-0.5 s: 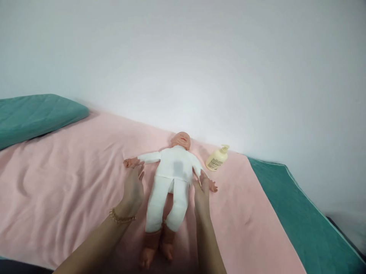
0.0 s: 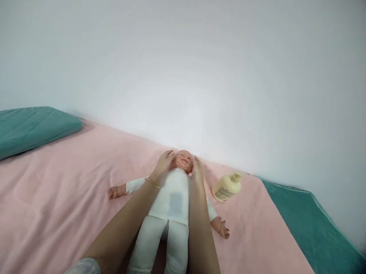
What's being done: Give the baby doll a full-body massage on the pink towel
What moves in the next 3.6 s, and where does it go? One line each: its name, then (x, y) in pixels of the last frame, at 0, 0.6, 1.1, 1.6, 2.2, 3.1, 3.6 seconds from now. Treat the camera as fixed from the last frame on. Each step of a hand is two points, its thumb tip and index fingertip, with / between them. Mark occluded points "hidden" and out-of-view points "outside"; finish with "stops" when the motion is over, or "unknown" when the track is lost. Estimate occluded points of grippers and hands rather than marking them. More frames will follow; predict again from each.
left hand: (175, 152)/(175, 153) (181, 150)/(177, 152) (182, 152)/(182, 154) (177, 153)/(177, 150) (182, 155)/(180, 152) stops

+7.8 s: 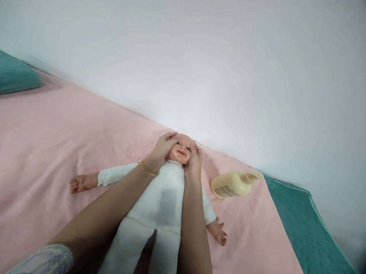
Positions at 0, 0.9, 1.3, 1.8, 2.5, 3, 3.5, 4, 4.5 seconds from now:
right hand: (191, 142)/(193, 142) (191, 141)/(193, 142) (190, 142)/(193, 143) (192, 144)/(193, 141) (193, 147)/(193, 141) (194, 146)/(194, 141) (179, 159)/(196, 148) (181, 157)/(195, 146) (192, 155)/(195, 145)

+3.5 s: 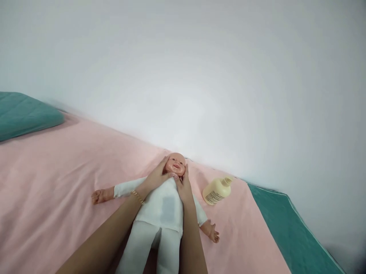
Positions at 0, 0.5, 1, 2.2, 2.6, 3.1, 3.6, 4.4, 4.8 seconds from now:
left hand: (175, 172)/(171, 156) (174, 168)/(169, 155) (169, 164)/(167, 154) (170, 165)/(169, 155) (168, 160)/(169, 155) (174, 169)/(170, 156) (170, 163)/(169, 154) (174, 169)/(171, 156) (170, 165)/(169, 155)
right hand: (175, 172)/(187, 164) (176, 171)/(186, 162) (184, 168)/(186, 161) (181, 169)/(186, 163) (183, 168)/(185, 163) (175, 170)/(186, 163) (183, 168)/(186, 163) (176, 170)/(186, 163) (181, 168)/(186, 163)

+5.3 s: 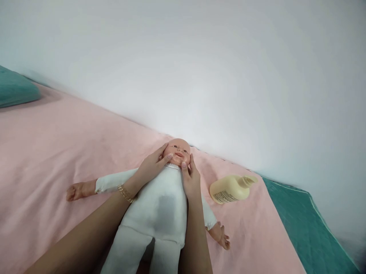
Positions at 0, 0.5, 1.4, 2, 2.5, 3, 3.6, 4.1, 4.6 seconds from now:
baby doll in white outfit: (160, 213) (160, 213) (160, 213) (161, 214) (161, 214) (161, 214) (160, 213) (159, 208) (157, 203)
left hand: (172, 153)/(171, 142) (176, 160)/(171, 143) (173, 155)/(170, 143) (171, 154)/(169, 142) (169, 151)/(168, 142) (175, 159)/(171, 143) (168, 151)/(168, 142) (168, 150)/(167, 142) (193, 157)/(189, 156)
right hand: (184, 160)/(192, 152) (181, 160)/(192, 152) (181, 160)/(192, 153) (184, 160)/(192, 153) (187, 159)/(190, 153) (181, 161)/(192, 153) (191, 160)/(191, 153) (191, 159)/(190, 153) (230, 181)/(222, 167)

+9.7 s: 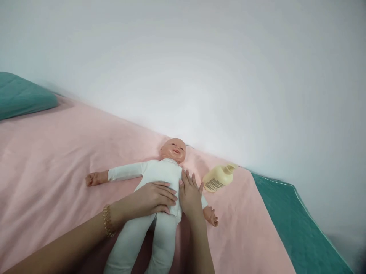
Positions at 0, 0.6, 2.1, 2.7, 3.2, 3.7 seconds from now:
left hand: (174, 212)/(180, 209) (159, 172)/(164, 163) (168, 193)/(175, 192) (165, 184)/(172, 171) (152, 169)/(157, 160) (146, 170)/(155, 161)
right hand: (181, 179)/(183, 169) (181, 179)/(183, 170) (183, 180)/(184, 170) (182, 179)/(184, 170) (170, 184)/(166, 171) (159, 187)/(155, 173)

